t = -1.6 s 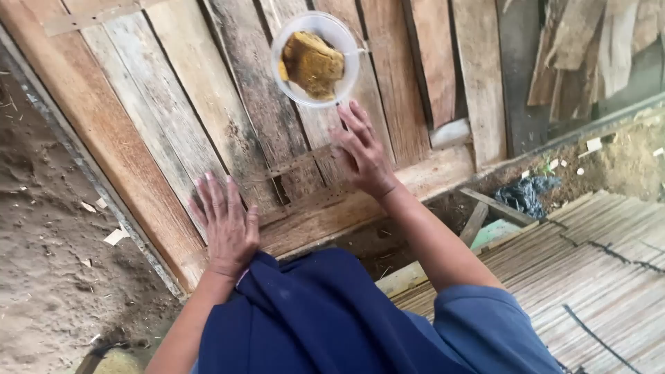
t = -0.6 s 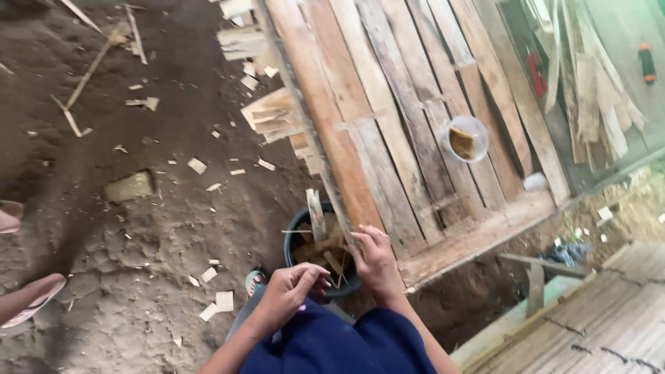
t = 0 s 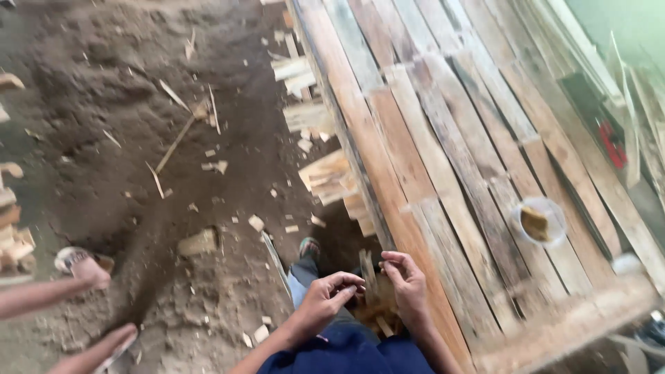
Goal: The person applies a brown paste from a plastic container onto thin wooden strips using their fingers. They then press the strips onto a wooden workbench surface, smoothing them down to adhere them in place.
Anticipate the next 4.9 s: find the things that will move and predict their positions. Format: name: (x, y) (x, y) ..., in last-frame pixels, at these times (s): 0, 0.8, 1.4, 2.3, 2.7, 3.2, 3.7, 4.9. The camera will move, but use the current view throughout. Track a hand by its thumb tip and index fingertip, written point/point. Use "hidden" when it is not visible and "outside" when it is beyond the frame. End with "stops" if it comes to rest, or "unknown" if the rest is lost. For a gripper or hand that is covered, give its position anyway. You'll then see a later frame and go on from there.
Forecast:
left hand: (355, 288)/(363, 284) (221, 14)/(233, 19) outside outside outside outside outside outside
right hand: (386, 264)/(384, 256) outside outside outside outside outside outside outside

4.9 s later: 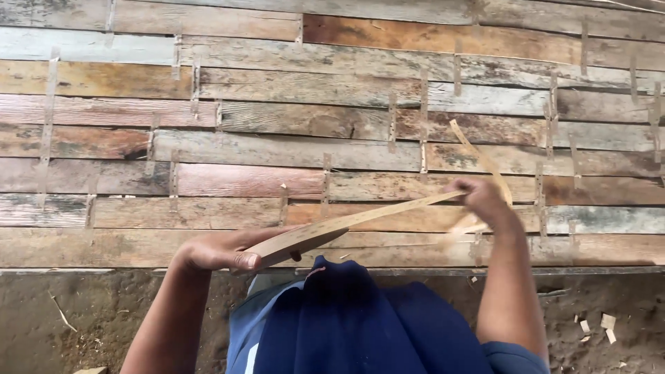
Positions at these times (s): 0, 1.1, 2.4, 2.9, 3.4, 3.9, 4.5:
roll of brown paper tape: (294, 245) (405, 230) (631, 217) outside outside stops
long perforated paper tape strip: (473, 187) (511, 236) outside outside outside outside outside
left hand: (260, 263)/(299, 232) (411, 261)/(399, 222) (618, 261)/(650, 216) outside outside outside outside
right hand: (453, 203)/(446, 194) (418, 257)/(423, 268) outside outside outside outside outside

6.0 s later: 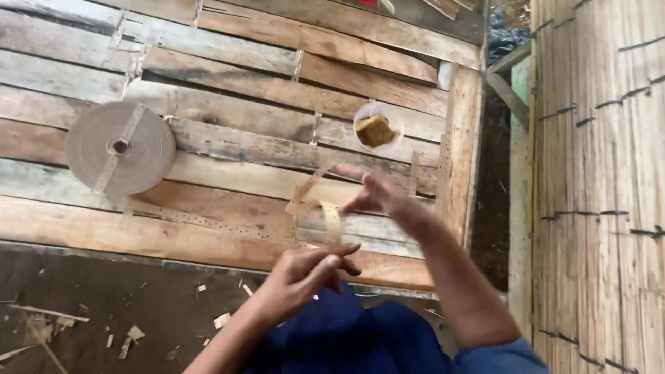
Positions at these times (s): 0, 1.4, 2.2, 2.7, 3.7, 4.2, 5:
long perforated paper tape strip: (326, 213) (472, 124) (431, 114) (433, 118) (434, 117) (433, 117) (431, 122)
left hand: (338, 258)/(358, 247) (487, 67)/(481, 71) (427, 63)/(430, 55) (435, 61)/(433, 57) (439, 62)/(435, 47) (439, 67)/(443, 58) (440, 82)/(443, 58)
right hand: (367, 179)/(339, 170) (467, 142)/(469, 148) (433, 132)/(429, 136) (432, 147)/(429, 151) (430, 147)/(427, 153) (428, 151)/(424, 154) (425, 151)/(422, 154)

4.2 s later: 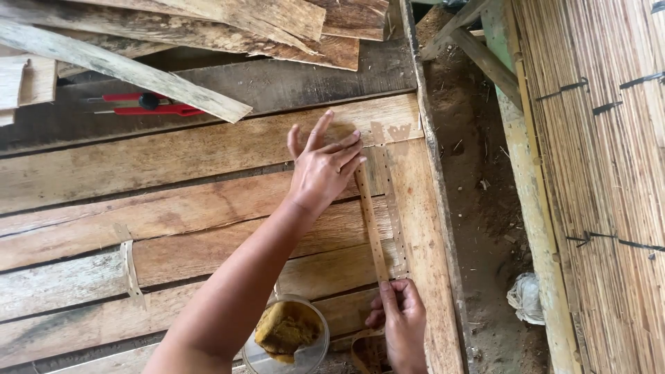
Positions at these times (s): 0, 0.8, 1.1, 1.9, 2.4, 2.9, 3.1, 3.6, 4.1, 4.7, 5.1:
long perforated paper tape strip: (375, 241) (375, 250) (376, 250) (354, 257) (411, 140) (409, 98) (413, 119) (410, 176) (483, 358) outside outside
left hand: (361, 158)/(362, 142) (369, 187)/(362, 139) (373, 204)/(362, 141) (378, 215)/(359, 138) (360, 211)/(354, 135) (367, 214)/(353, 132) (368, 216)/(353, 132) (383, 199)/(358, 132) (396, 292)/(432, 258) outside outside
right hand: (384, 287)/(380, 292) (379, 288)/(377, 292) (379, 289)/(376, 292) (344, 293)/(342, 292) (362, 169)/(395, 158) (349, 127)/(395, 113) (362, 163)/(401, 140) (355, 223)/(401, 193) outside outside outside

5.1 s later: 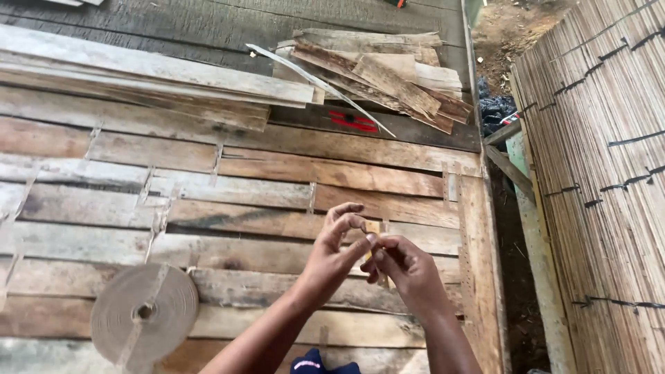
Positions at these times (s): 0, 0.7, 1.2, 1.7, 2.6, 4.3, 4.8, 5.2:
long perforated paper tape strip: (372, 252) (340, 190) (344, 192) (342, 183) (383, 205) outside outside (440, 350)
left hand: (373, 239)/(365, 236) (320, 171)/(333, 144) (326, 173)/(341, 158) (338, 172)/(340, 159) (334, 176)/(332, 142) outside outside outside
right hand: (375, 256)/(368, 247) (338, 170)/(338, 175) (336, 172)/(338, 179) (337, 179)/(338, 183) (343, 165)/(357, 155) outside unknown

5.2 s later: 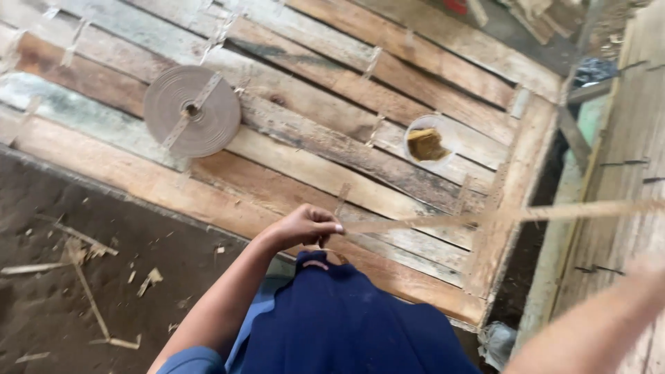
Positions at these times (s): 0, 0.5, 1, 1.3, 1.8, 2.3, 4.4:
long perforated paper tape strip: (457, 219) (478, 154) (442, 157) (443, 153) (434, 135) (440, 124) (364, 229)
left hand: (342, 228)/(342, 236) (363, 181)/(363, 190) (402, 183)/(403, 188) (420, 184)/(412, 171) (408, 168)/(408, 180) (408, 162)/(410, 174) outside/(330, 362)

